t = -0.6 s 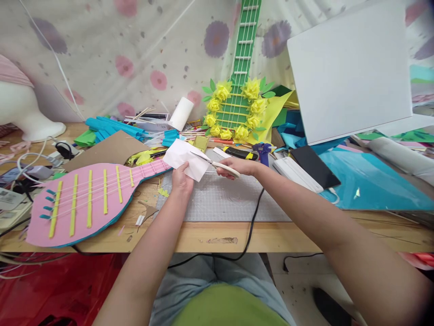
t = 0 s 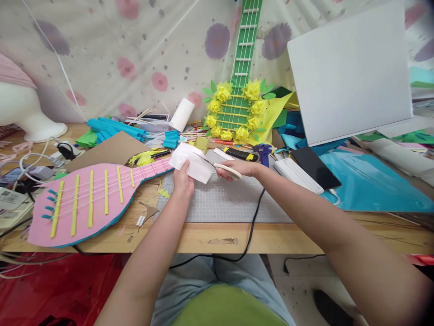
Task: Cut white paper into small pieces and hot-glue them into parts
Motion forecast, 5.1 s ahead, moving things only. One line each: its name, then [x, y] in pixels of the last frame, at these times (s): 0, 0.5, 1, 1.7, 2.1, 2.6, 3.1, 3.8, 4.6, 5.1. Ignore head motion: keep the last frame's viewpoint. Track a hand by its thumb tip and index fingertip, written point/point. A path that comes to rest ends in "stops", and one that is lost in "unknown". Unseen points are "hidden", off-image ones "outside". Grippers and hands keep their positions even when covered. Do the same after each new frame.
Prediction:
white-handled scissors: [216, 165] [213, 163] [215, 163] [214, 162] [214, 164] [208, 160] [207, 158] [206, 157] [206, 154] [209, 151]
white paper sheet: [192, 163] [194, 165] [195, 165] [196, 164] [194, 166] [193, 167] [192, 166] [190, 166] [173, 162] [165, 164]
left hand: [189, 160]/[184, 155] [194, 161]/[190, 157] [194, 161]/[190, 156] [194, 161]/[190, 156] [191, 160]/[189, 157] [193, 160]/[192, 157] [192, 158]/[190, 157] [192, 159]/[190, 156] [170, 157]/[166, 154] [161, 159]/[157, 155]
right hand: [215, 173]/[221, 176] [211, 169]/[219, 173] [213, 169]/[220, 173] [214, 169]/[222, 172] [214, 169]/[221, 175] [206, 167]/[214, 172] [206, 164]/[214, 170] [204, 164]/[211, 168] [207, 157]/[211, 166] [206, 160]/[212, 153]

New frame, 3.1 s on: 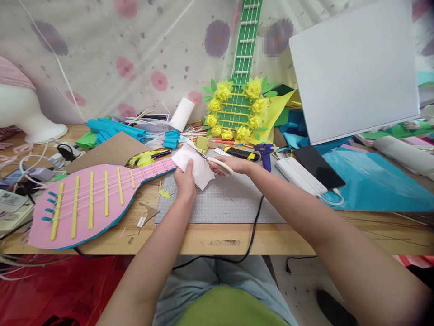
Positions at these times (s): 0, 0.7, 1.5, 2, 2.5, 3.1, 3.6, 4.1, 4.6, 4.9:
white-handled scissors: [207, 158] [207, 157] [206, 154] [209, 151] [226, 143] [236, 148] [213, 144] [205, 152] [227, 162] [224, 171]
white paper sheet: [193, 167] [191, 166] [173, 163] [165, 165] [173, 165] [183, 167] [193, 166] [194, 164] [180, 160] [182, 162]
white paper strip: hidden hidden [197, 157] [197, 158] [211, 149] [229, 156] [227, 155] stops
left hand: [192, 159]/[190, 157] [193, 159]/[190, 156] [170, 157]/[166, 154] [161, 159]/[157, 156] [168, 159]/[165, 155] [179, 160]/[176, 157] [192, 158]/[190, 156] [196, 160]/[193, 157] [182, 159]/[176, 153] [183, 160]/[177, 154]
right hand: [207, 165]/[215, 170] [205, 164]/[212, 168] [207, 157]/[212, 166] [207, 160]/[213, 153] [223, 155]/[226, 148] [234, 157]/[237, 153] [207, 159]/[210, 155] [201, 167]/[204, 159] [225, 172]/[230, 172] [224, 181]/[235, 182]

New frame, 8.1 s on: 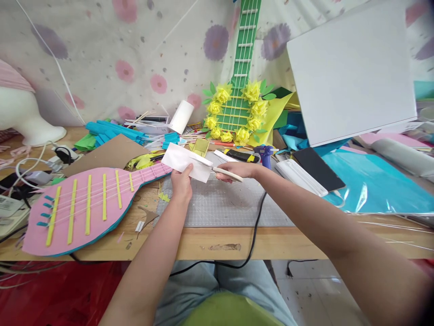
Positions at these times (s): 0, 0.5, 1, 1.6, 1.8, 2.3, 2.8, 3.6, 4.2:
white-handled scissors: [214, 168] [214, 168] [214, 167] [214, 167] [213, 166] [210, 165] [210, 165] [206, 164] [206, 163]
right hand: [214, 177]/[224, 181] [214, 177]/[223, 179] [214, 178]/[223, 178] [214, 176]/[223, 179] [212, 174]/[222, 179] [209, 172]/[218, 177] [210, 175]/[221, 175] [204, 171]/[213, 176] [204, 169]/[214, 176]

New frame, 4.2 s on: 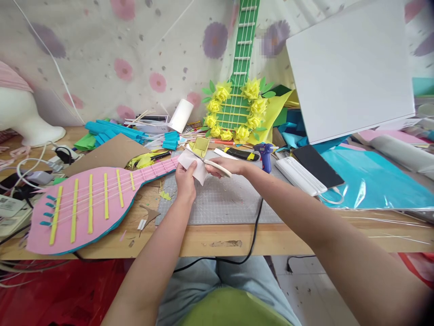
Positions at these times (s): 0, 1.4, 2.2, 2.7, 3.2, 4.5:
white-handled scissors: [206, 161] [224, 159] [224, 166] [219, 173] [224, 170] [218, 148]
white paper sheet: [193, 167] [175, 170] [161, 139] [161, 147] stops
white paper strip: hidden [196, 175] [186, 168] [188, 171] [187, 170] [205, 176]
left hand: [197, 161]/[190, 154] [166, 160]/[166, 160] [160, 142]/[152, 133] [184, 160]/[178, 153] [178, 162]/[176, 157] [195, 162]/[192, 153]
right hand: [205, 168]/[214, 174] [220, 166]/[228, 167] [229, 171]/[231, 168] [229, 179]/[226, 171] [231, 173]/[232, 167] [223, 155]/[223, 149]

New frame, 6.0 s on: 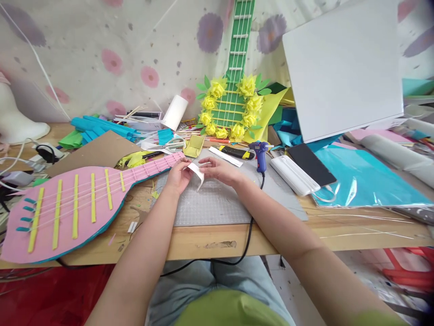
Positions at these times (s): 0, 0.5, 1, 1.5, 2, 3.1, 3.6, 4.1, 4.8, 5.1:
white paper strip: [197, 174] [207, 173] [207, 168] [206, 168] [205, 167] [205, 165] stops
left hand: [191, 164]/[186, 161] [200, 165]/[200, 162] [203, 167]/[203, 167] [204, 164]/[207, 166] [202, 159]/[209, 166] [211, 168]/[211, 170] [210, 168]/[210, 169] [207, 164]/[210, 169] [208, 168]/[212, 170] [211, 168]/[213, 171]
right hand: [200, 169]/[199, 163] [206, 164]/[207, 160] [207, 162]/[211, 155] [207, 162]/[213, 155] [207, 161]/[212, 156] [207, 160]/[212, 156] [205, 161]/[209, 159] [206, 161]/[211, 157] stops

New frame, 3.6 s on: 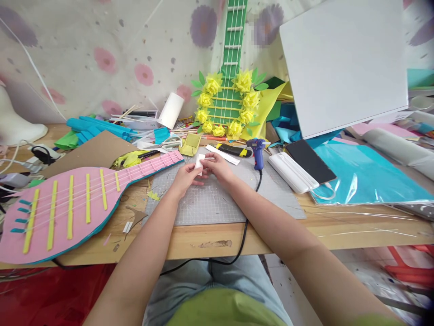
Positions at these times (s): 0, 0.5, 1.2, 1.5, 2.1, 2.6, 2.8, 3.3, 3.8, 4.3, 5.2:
right hand: [199, 160]/[205, 157] [201, 160]/[207, 156] [200, 160]/[207, 155] [201, 159]/[208, 155] [201, 160]/[208, 155] [203, 158]/[210, 154] [206, 155]/[213, 152] [206, 156]/[213, 152] [208, 153]/[215, 151] [207, 152]/[214, 151] [202, 152]/[205, 150]

